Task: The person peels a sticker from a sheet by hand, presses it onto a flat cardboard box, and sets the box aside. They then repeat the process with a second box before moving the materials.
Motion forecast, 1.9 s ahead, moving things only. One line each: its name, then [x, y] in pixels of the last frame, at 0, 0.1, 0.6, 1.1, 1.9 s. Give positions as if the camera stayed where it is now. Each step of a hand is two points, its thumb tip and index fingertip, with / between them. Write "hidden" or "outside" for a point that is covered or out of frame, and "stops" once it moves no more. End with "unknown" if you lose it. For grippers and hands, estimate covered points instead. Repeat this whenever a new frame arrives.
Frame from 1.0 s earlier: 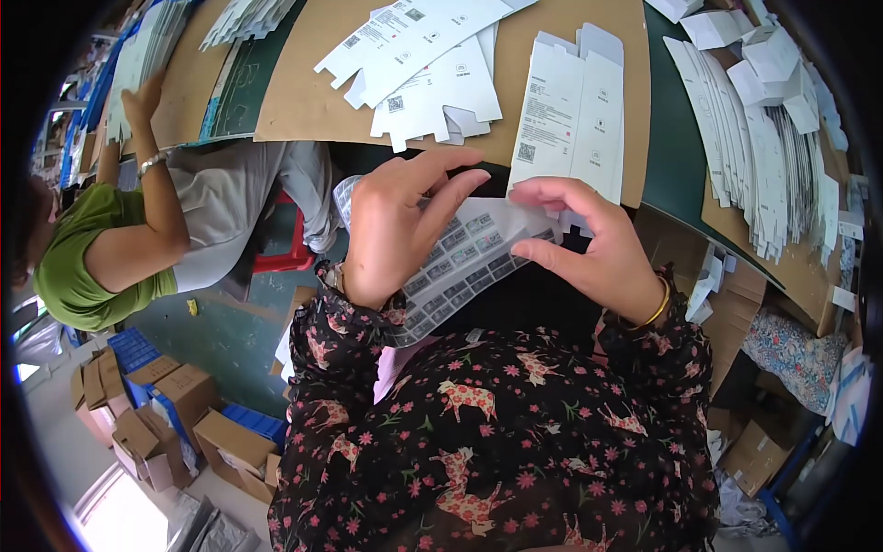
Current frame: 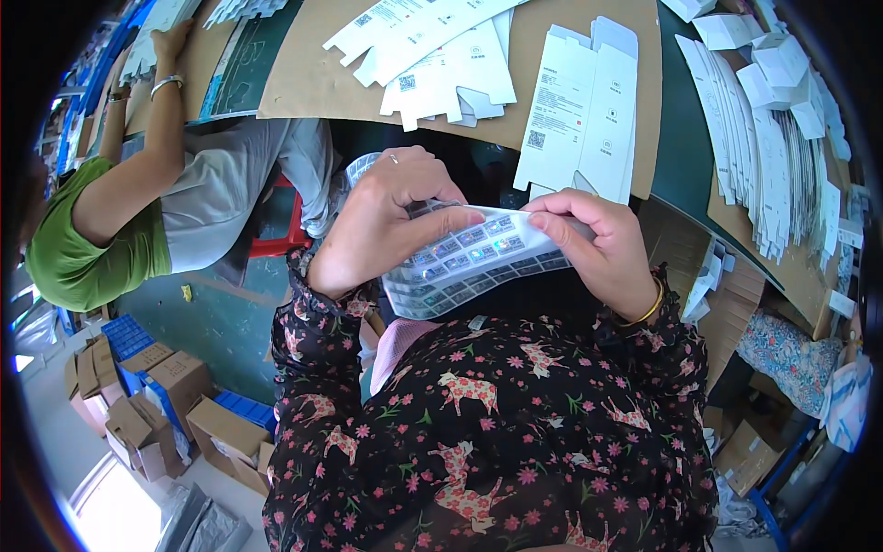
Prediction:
sheet of holographic stickers: [462, 257] [461, 249] [465, 245] [474, 243] [522, 239]
small holographic sticker: hidden hidden [509, 222] [545, 215] [611, 142]
left hand: [461, 229]/[467, 194] [465, 221]/[470, 190] [484, 211]/[504, 172] [502, 194]/[520, 167] [543, 176]/[543, 133]
right hand: [536, 223]/[526, 208] [540, 217]/[532, 210] [535, 217]/[532, 200] [554, 215]/[557, 205] [621, 156]/[625, 151]

